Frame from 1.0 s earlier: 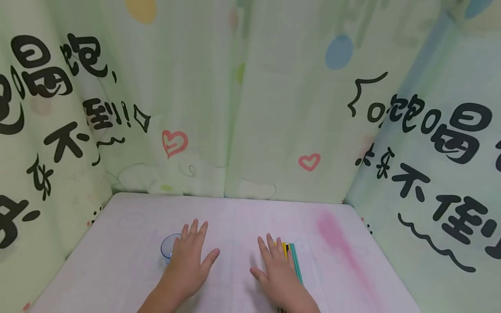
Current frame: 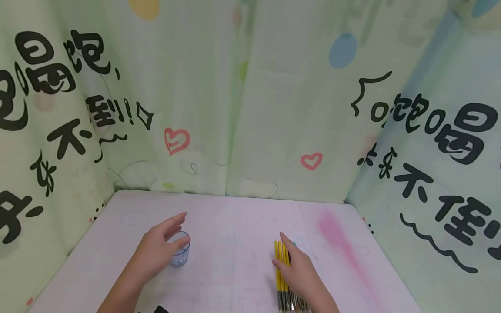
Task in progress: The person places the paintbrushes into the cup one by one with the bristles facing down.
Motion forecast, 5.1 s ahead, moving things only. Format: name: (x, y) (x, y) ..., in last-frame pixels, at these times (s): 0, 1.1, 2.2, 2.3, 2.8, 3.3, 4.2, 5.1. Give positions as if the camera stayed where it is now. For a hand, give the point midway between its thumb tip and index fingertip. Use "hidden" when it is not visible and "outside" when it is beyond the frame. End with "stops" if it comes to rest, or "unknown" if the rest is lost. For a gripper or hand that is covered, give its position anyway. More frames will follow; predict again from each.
teal paintbrush: (301, 276) (301, 276) (301, 276) (301, 276) (301, 276) (302, 277) (302, 277) (285, 254)
left hand: (197, 224) (167, 230) (172, 235) (173, 235) (176, 237) stops
right hand: (283, 243) (302, 243) (307, 256) (307, 257) (306, 258) (306, 258) (306, 256) (288, 232)

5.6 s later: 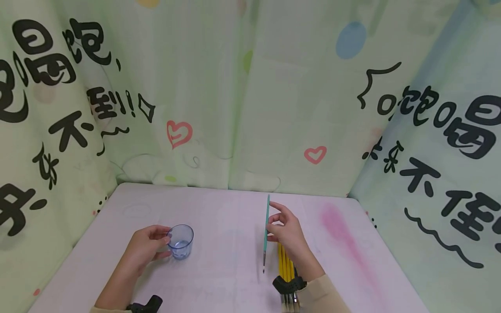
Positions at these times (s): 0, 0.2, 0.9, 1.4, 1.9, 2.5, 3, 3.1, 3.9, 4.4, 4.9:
teal paintbrush: (266, 234) (253, 230) (218, 218) (200, 203) (187, 210) (175, 221) (162, 227) stops
right hand: (273, 211) (262, 208) (229, 198) (212, 185) (196, 193) (182, 207) (180, 210) (182, 210) (215, 211) (232, 217) (253, 223)

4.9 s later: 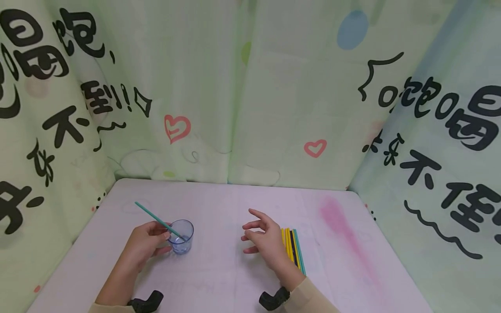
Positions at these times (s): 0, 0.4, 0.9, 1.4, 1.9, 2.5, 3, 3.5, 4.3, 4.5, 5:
teal paintbrush: (302, 263) (302, 263) (302, 263) (302, 263) (302, 263) (303, 264) (302, 263) (304, 262) (283, 239) (273, 233) (250, 222)
right hand: (253, 217) (270, 222) (295, 227) (306, 235) (306, 242) (306, 243) (307, 241) (306, 240) (289, 216) (280, 210) (258, 200)

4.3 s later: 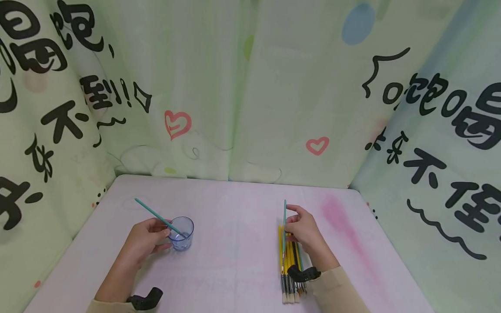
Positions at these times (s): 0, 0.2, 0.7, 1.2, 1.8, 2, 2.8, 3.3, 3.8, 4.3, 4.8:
teal paintbrush: (283, 237) (274, 231) (250, 220) (229, 209) (209, 192) (201, 190) (183, 208) (175, 212) (168, 213) stops
right hand: (290, 214) (281, 208) (258, 198) (239, 188) (219, 174) (212, 173) (189, 192) (185, 199) (201, 200) (220, 200) (241, 205)

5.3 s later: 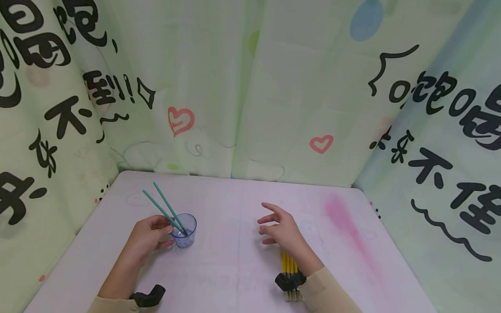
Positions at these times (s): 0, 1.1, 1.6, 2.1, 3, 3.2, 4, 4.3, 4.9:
teal paintbrush: (303, 257) (303, 257) (303, 257) (303, 257) (305, 259) (305, 259) (304, 253) (299, 244) (272, 225)
right hand: (267, 213) (305, 230) (308, 238) (306, 239) (307, 239) (307, 239) (306, 232) (302, 222) (280, 205)

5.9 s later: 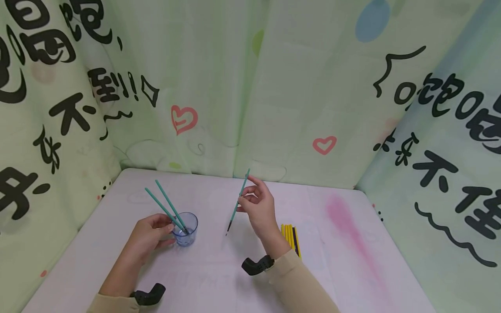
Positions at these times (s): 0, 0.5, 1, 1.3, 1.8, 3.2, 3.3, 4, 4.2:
teal paintbrush: (237, 203) (220, 189) (203, 190) (197, 199) (193, 205) (175, 210) stops
right hand: (249, 185) (232, 173) (214, 174) (207, 182) (201, 190) (232, 204) (234, 205) (256, 209) (264, 212)

